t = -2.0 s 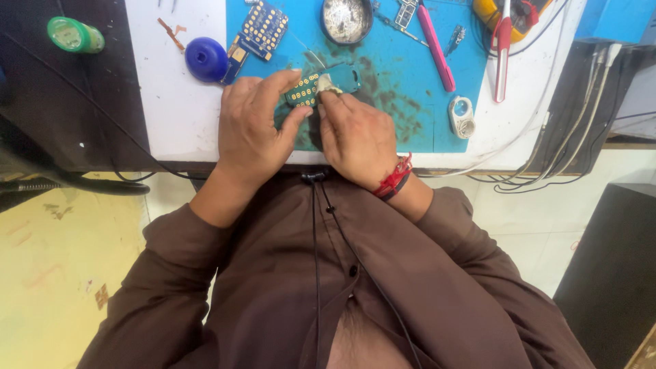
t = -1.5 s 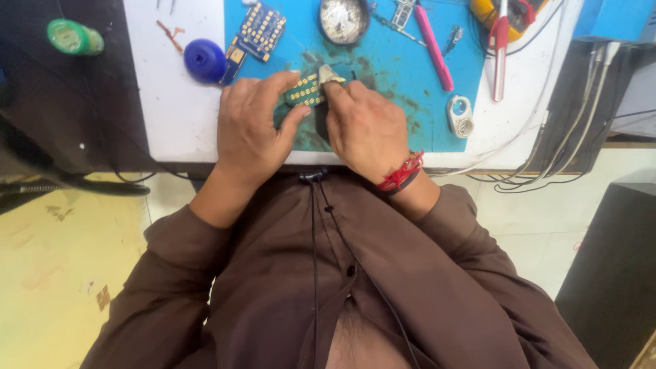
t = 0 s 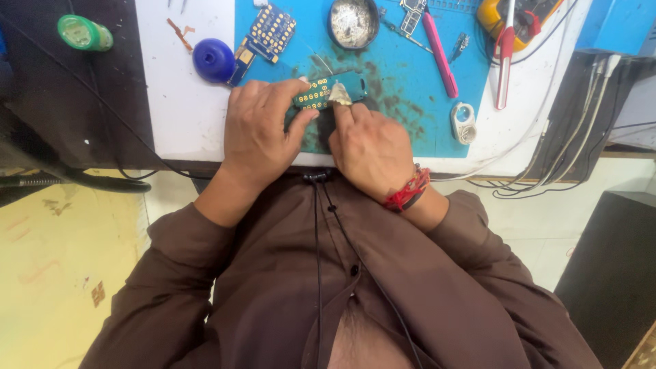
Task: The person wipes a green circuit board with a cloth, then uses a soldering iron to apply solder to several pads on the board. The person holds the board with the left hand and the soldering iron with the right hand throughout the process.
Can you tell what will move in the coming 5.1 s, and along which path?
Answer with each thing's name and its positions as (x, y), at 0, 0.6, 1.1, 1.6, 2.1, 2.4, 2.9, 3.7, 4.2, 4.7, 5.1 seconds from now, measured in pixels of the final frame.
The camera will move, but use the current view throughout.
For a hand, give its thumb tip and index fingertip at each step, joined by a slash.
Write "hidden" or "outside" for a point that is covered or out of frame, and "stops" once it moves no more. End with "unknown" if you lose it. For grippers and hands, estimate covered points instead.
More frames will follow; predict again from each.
stained beige cloth: (339, 95) (344, 113) (441, 27) (434, 32) stops
soldering iron: hidden hidden hidden hidden hidden (385, 119) (446, 133) (408, 88) (407, 89) (399, 149) (384, 154)
left hand: (314, 112)/(304, 87) (315, 110)/(304, 83) (328, 113)/(310, 77) unknown
right hand: (337, 132)/(338, 101) (342, 145)/(342, 123) (428, 76)/(454, 52) (407, 107)/(433, 87) (362, 140)/(378, 113) (368, 119)/(391, 89) (426, 107)/(430, 104) (380, 58)/(389, 43) (380, 57)/(388, 43) (376, 126)/(385, 117) (361, 133)/(373, 126)

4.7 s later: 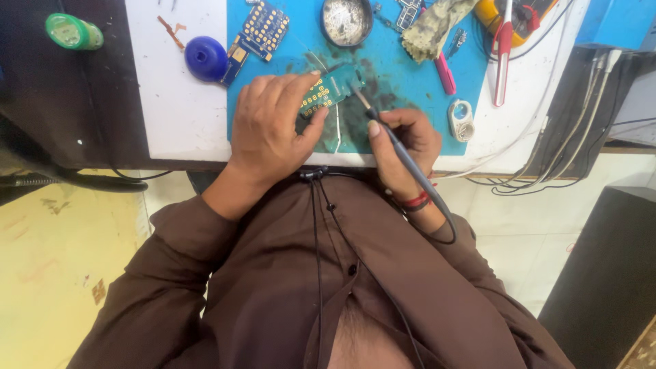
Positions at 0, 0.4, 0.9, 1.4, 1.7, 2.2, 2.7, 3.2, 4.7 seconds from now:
soldering iron: (398, 148) (382, 153) (380, 155) (378, 154) (377, 154) (376, 153) stops
right hand: (374, 124)/(384, 115) (359, 131)/(371, 125) (358, 134)/(371, 129) (356, 135)/(367, 129) (356, 135)/(367, 130) (355, 133)/(367, 128) (356, 132)/(365, 126) stops

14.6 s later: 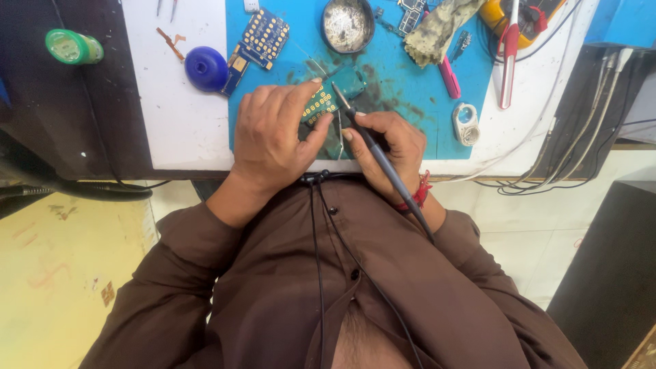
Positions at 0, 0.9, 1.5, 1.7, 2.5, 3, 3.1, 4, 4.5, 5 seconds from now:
soldering iron: (374, 149) (372, 149) (389, 143) (401, 136) (409, 88) (401, 151) (395, 159) (383, 159) stops
right hand: (347, 132)/(361, 118) (345, 134)/(360, 120) (362, 123)/(376, 109) (374, 113)/(384, 99) (365, 42)/(377, 34) (374, 129)/(384, 120) (369, 134)/(380, 126) (357, 134)/(370, 129) stops

